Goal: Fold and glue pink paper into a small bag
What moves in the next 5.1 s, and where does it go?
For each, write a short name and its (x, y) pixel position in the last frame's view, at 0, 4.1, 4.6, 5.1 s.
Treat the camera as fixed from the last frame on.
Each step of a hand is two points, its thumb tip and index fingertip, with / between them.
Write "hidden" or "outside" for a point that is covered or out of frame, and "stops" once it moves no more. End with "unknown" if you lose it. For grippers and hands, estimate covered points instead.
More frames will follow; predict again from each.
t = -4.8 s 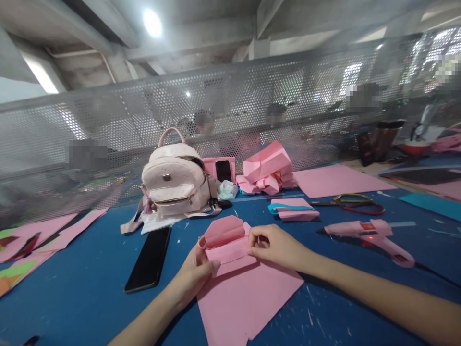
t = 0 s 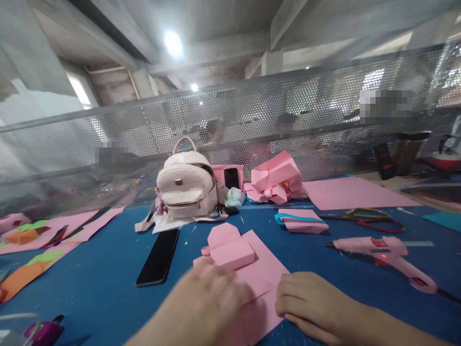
narrow pink paper strip: (256, 289) (250, 301) (250, 301) (256, 281)
pink hot glue gun: (382, 253) (382, 253) (378, 251) (330, 243)

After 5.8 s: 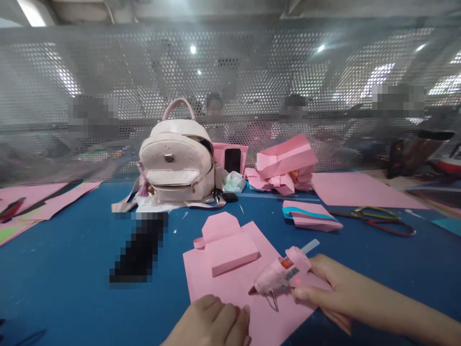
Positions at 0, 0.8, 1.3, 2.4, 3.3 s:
left hand: (243, 317)/(248, 310) (244, 322)/(243, 327) (242, 320)/(242, 322) stops
right hand: (293, 287)/(288, 284) (291, 300)/(295, 304) (290, 299)/(300, 310) (290, 298)/(308, 309) (289, 287)/(310, 295)

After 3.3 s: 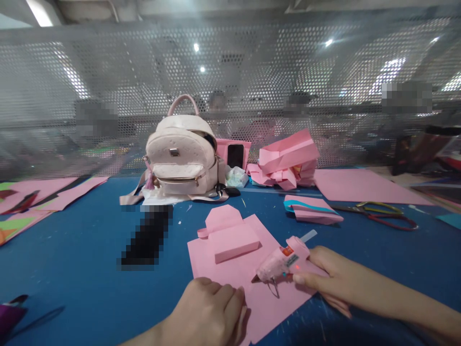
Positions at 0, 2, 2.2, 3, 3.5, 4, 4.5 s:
pink hot glue gun: (288, 260) (292, 251) (293, 247) (294, 249) (294, 247) (296, 244) (299, 239)
right hand: (289, 273)/(309, 281) (295, 262)/(340, 290) (293, 256)/(342, 286) (295, 258)/(340, 286) (294, 254)/(340, 283) (297, 249)/(339, 278) (302, 247)/(341, 273)

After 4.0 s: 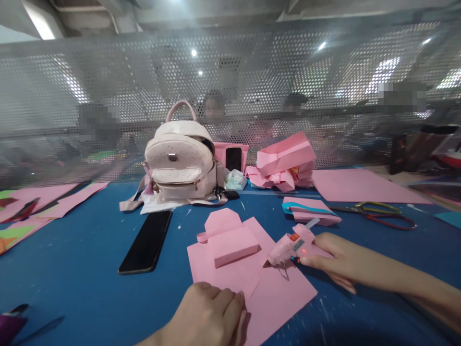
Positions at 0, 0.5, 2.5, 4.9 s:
narrow pink paper strip: (251, 285) (252, 284) (255, 281) (260, 271)
pink hot glue gun: (294, 246) (297, 241) (301, 240) (445, 261)
left hand: (239, 303)/(246, 301) (240, 303)/(243, 306) (239, 304)/(239, 314) (249, 293)/(245, 296)
right hand: (295, 252)/(337, 280) (300, 250)/(339, 274) (305, 249)/(299, 250) (430, 313)/(413, 305)

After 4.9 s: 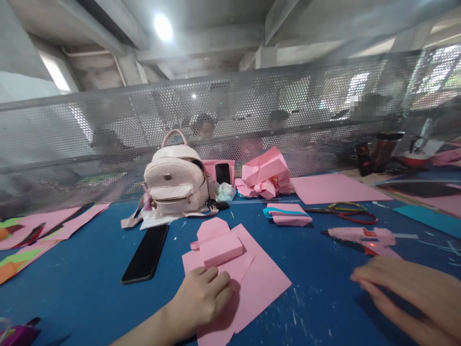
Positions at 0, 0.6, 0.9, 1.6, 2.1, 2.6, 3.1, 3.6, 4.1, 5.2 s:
narrow pink paper strip: (242, 267) (241, 264) (237, 261) (245, 263) (248, 269) (249, 270) (235, 247) (219, 235) (218, 238) (219, 241)
left hand: (232, 286)/(229, 289) (221, 271)/(228, 275) (217, 269)/(224, 273) (213, 256)/(218, 261) (218, 272)/(225, 278) (217, 276)/(223, 281) (209, 253)/(213, 258) (201, 238)/(200, 242) (202, 246)/(200, 249) (206, 248)/(200, 250)
right hand: (361, 281)/(351, 278) (260, 260)/(259, 263) (247, 263)/(245, 258) (269, 271)/(276, 264) (270, 263)/(278, 268) (272, 259)/(273, 264) (261, 248)/(260, 250) (238, 233)/(240, 235) (232, 229)/(232, 228) (233, 233)/(237, 236)

